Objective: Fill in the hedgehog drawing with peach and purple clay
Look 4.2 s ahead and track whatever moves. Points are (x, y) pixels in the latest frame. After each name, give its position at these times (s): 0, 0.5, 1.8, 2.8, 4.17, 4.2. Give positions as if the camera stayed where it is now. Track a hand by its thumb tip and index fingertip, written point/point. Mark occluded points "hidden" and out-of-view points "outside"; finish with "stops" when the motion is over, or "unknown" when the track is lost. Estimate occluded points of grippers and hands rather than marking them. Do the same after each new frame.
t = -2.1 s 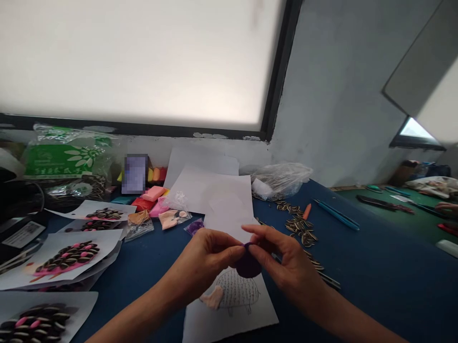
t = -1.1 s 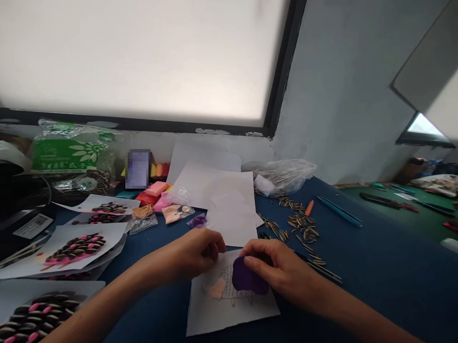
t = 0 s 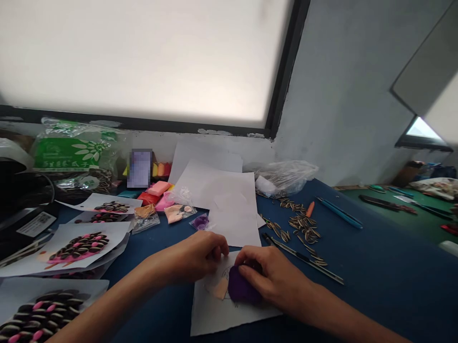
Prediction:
left hand: (209, 266)/(227, 264) (217, 258)/(228, 261) (214, 264)/(237, 259) (210, 267)/(227, 280) (207, 266)/(235, 273) (207, 266)/(235, 273)
right hand: (240, 267)/(233, 274) (240, 267)/(236, 267) (243, 296)/(241, 284) (241, 297)/(224, 285) (239, 294)/(235, 296) (239, 293)/(237, 298)

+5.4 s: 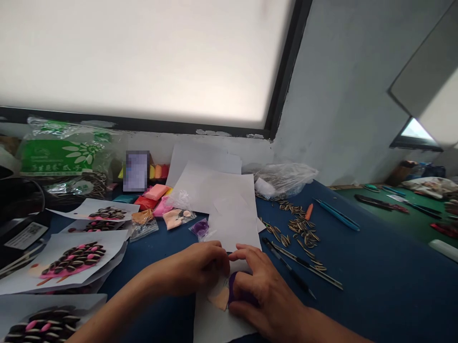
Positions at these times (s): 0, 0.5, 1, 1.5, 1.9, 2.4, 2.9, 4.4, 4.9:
left hand: (215, 273)/(226, 279) (215, 273)/(227, 278) (214, 274)/(228, 277) (212, 275)/(225, 279) (212, 274)/(227, 280) (211, 275)/(228, 275) (207, 277)/(236, 270) stops
right hand: (229, 305)/(234, 304) (248, 294)/(235, 300) (243, 311)/(233, 312) (241, 311)/(231, 310) (246, 303)/(231, 297) (243, 297)/(231, 284) (243, 292)/(231, 276) (238, 298)/(227, 283) (240, 293)/(225, 286)

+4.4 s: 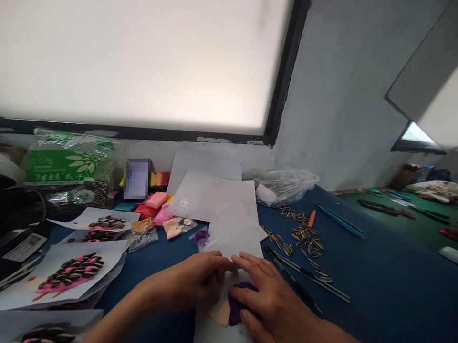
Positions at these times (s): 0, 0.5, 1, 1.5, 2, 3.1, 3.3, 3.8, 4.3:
left hand: (209, 287)/(237, 281) (211, 285)/(236, 283) (209, 288)/(240, 281) (208, 289)/(238, 282) (208, 290)/(236, 281) (203, 292)/(244, 291) (207, 290)/(241, 283) (220, 284)/(250, 293) (233, 291)/(252, 290)
right hand: (240, 313)/(228, 296) (242, 307)/(226, 300) (242, 310)/(224, 297) (239, 315)/(224, 300) (249, 301)/(233, 290) (267, 299)/(242, 289) (265, 300)/(239, 286) (270, 297)/(249, 289) (264, 325)/(248, 288)

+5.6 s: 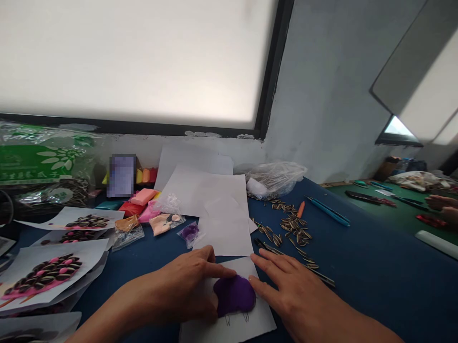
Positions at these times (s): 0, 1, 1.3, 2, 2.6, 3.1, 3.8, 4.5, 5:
left hand: (212, 313)/(239, 279) (211, 330)/(230, 265) outside/(233, 262) outside/(234, 265) outside/(239, 269) outside/(239, 271) (194, 337)/(233, 276) (193, 339)/(223, 286) (194, 340)/(232, 278)
right hand: (272, 323)/(244, 279) (266, 327)/(245, 285) (270, 325)/(244, 283) (255, 332)/(236, 306) (252, 336)/(231, 316) (247, 337)/(227, 316) outside/(226, 324) outside/(214, 310) (233, 334)/(220, 301)

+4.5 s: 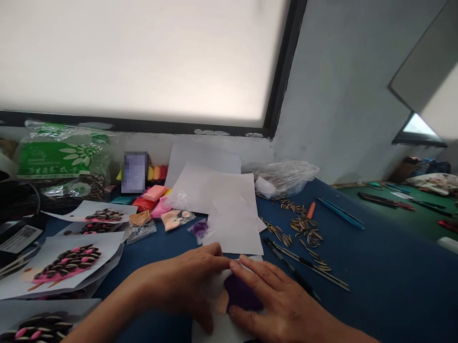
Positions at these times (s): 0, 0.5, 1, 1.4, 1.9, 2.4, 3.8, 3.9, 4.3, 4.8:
left hand: (204, 334)/(233, 284) (206, 335)/(242, 276) (207, 316)/(243, 285) (204, 322)/(238, 285) (206, 319)/(244, 275) (222, 309)/(241, 261) (217, 327)/(250, 278) (217, 326)/(249, 276) (218, 328)/(247, 275) (218, 327)/(247, 267)
right hand: (241, 342)/(224, 307) (243, 332)/(230, 298) outside/(227, 301) (244, 312)/(226, 302) (261, 311)/(249, 294) (257, 313)/(261, 305) (257, 286)/(262, 282) (259, 286)/(259, 294) (257, 309)/(261, 304) (274, 294)/(246, 299)

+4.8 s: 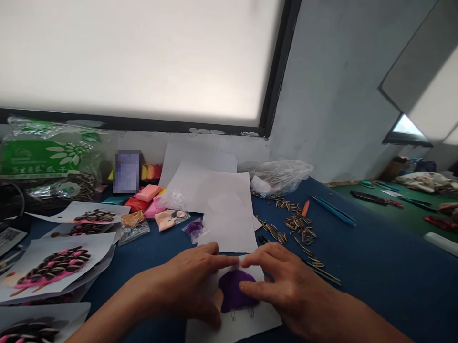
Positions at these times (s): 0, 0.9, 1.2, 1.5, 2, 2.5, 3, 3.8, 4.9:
left hand: (213, 325)/(242, 265) (211, 331)/(232, 285) (208, 330)/(236, 279) (209, 331)/(234, 278) (207, 328)/(240, 270) (209, 328)/(245, 282) (207, 327)/(243, 286) (211, 260)/(228, 250) (205, 260)/(221, 258)
right hand: (269, 291)/(240, 297) (256, 318)/(238, 317) (255, 316)/(228, 304) (253, 321)/(233, 310) (255, 302)/(236, 298) (238, 316)/(244, 301) (236, 311)/(240, 295) (255, 265)/(240, 266) (259, 259)/(244, 262)

